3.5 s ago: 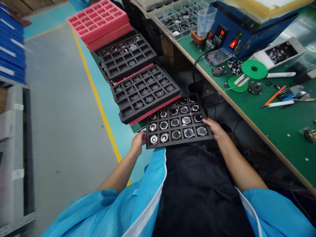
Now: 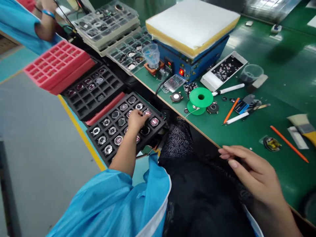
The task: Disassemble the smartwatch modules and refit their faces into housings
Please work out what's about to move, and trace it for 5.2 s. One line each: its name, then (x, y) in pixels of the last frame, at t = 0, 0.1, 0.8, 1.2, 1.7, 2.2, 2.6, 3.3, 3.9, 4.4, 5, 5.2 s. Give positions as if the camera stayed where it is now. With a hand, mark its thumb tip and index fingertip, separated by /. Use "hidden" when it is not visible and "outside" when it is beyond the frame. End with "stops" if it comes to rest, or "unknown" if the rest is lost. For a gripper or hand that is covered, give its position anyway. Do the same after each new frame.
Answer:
round smartwatch module: (148, 113) (148, 113) (261, 139) (256, 137) (255, 134) (255, 135) (255, 135) (254, 134) stops
left hand: (149, 115)/(143, 116) (148, 115)/(142, 115) (267, 148)/(247, 137) (260, 142)/(243, 135) (261, 140)/(241, 133) (263, 137)/(242, 133) (262, 138)/(243, 133) (261, 138)/(243, 133) (262, 137)/(243, 133) (261, 137)/(243, 133) (259, 136)/(244, 133) (257, 137)/(243, 133)
right hand: (227, 158)/(221, 150) (228, 157)/(222, 149) (259, 138)/(261, 136) (256, 139)/(257, 140) (253, 140)/(252, 141) (253, 140)/(251, 140) (253, 140)/(251, 141) (252, 140)/(251, 141) (251, 140)/(252, 142) (251, 140)/(251, 141) stops

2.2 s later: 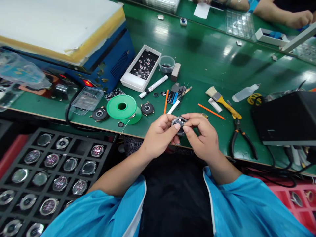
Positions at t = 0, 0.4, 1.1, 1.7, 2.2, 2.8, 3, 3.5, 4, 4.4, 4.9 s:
round smartwatch module: (180, 125) (180, 125) (179, 125) (179, 124) (178, 125) (179, 126) (179, 126) (181, 132) (183, 132) (183, 131) (208, 101)
left hand: (187, 123)/(178, 124) (186, 124)/(178, 123) (186, 125)/(178, 123) (186, 124)/(178, 123) (185, 124)/(179, 123) (186, 123)/(179, 123) (185, 124)/(179, 123) (186, 132)/(184, 132) (190, 132)/(183, 129) (190, 130)/(183, 126) (208, 100)/(208, 100)
right hand: (185, 127)/(183, 128) (185, 127)/(183, 129) (184, 128)/(183, 129) (184, 128)/(184, 130) (184, 127)/(183, 129) (183, 128)/(182, 129) (183, 129)/(182, 129) (185, 127)/(183, 127) (186, 128)/(184, 124) (186, 125)/(184, 123) (206, 98)/(208, 94)

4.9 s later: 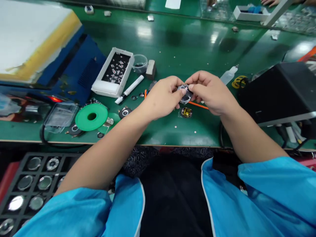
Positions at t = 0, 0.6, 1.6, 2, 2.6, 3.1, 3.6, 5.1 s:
round smartwatch module: (185, 93) (188, 100) (186, 99) (186, 100) stops
left hand: (186, 92)/(185, 93) (197, 99)/(188, 96) (191, 100)/(186, 95) (193, 101)/(187, 96) (190, 102)/(187, 98) (197, 101)/(187, 98) (198, 102)/(187, 98) (194, 102)/(188, 98)
right hand: (185, 91)/(185, 86) (185, 95)/(190, 93) (188, 96)/(189, 90) (188, 97)/(188, 91) (190, 101)/(189, 94) stops

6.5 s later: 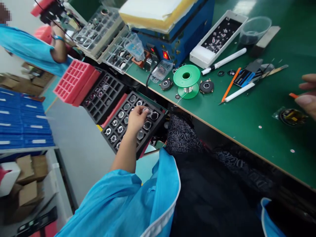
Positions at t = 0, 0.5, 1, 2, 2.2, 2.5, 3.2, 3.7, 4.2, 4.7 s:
round smartwatch module: (155, 116) (155, 116) (151, 115) outside outside outside stops
left hand: (150, 111)/(149, 111) (156, 117)/(154, 116) (155, 118)/(152, 115) outside outside outside outside outside outside outside

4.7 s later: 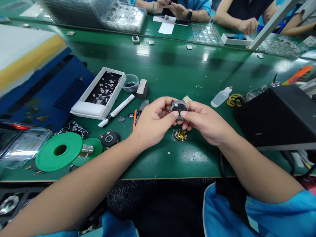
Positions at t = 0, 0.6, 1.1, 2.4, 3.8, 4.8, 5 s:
left hand: (186, 114)/(181, 106) (187, 114)/(182, 106) (186, 116)/(182, 107) (190, 116)/(181, 108) (198, 122)/(188, 114) (192, 120)/(183, 110) (192, 119)/(183, 110)
right hand: (175, 114)/(179, 116) (174, 114)/(180, 116) (173, 110)/(181, 114) (180, 109)/(184, 115) (178, 111)/(185, 115) (173, 110)/(184, 116) (173, 110)/(183, 116)

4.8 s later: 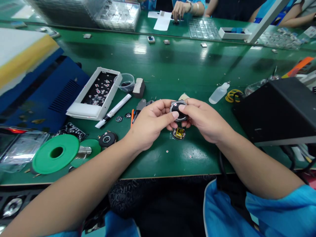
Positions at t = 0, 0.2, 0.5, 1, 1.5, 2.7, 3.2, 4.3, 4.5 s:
round smartwatch module: (179, 111) (179, 111) (179, 111) (179, 111) (179, 111) (180, 112) (180, 111) (74, 208) (58, 209)
left hand: (188, 117)/(179, 108) (188, 116)/(179, 108) (189, 118)/(180, 109) (190, 116)/(180, 108) (190, 116)/(180, 109) (189, 118)/(181, 109) (188, 118)/(181, 107) (76, 210)/(79, 194) (56, 212)/(60, 199)
right hand: (169, 108)/(180, 114) (169, 108)/(180, 114) (170, 110)/(179, 114) (170, 109)/(179, 114) (169, 109)/(179, 115) (175, 101)/(180, 115) (178, 102)/(181, 113) unknown

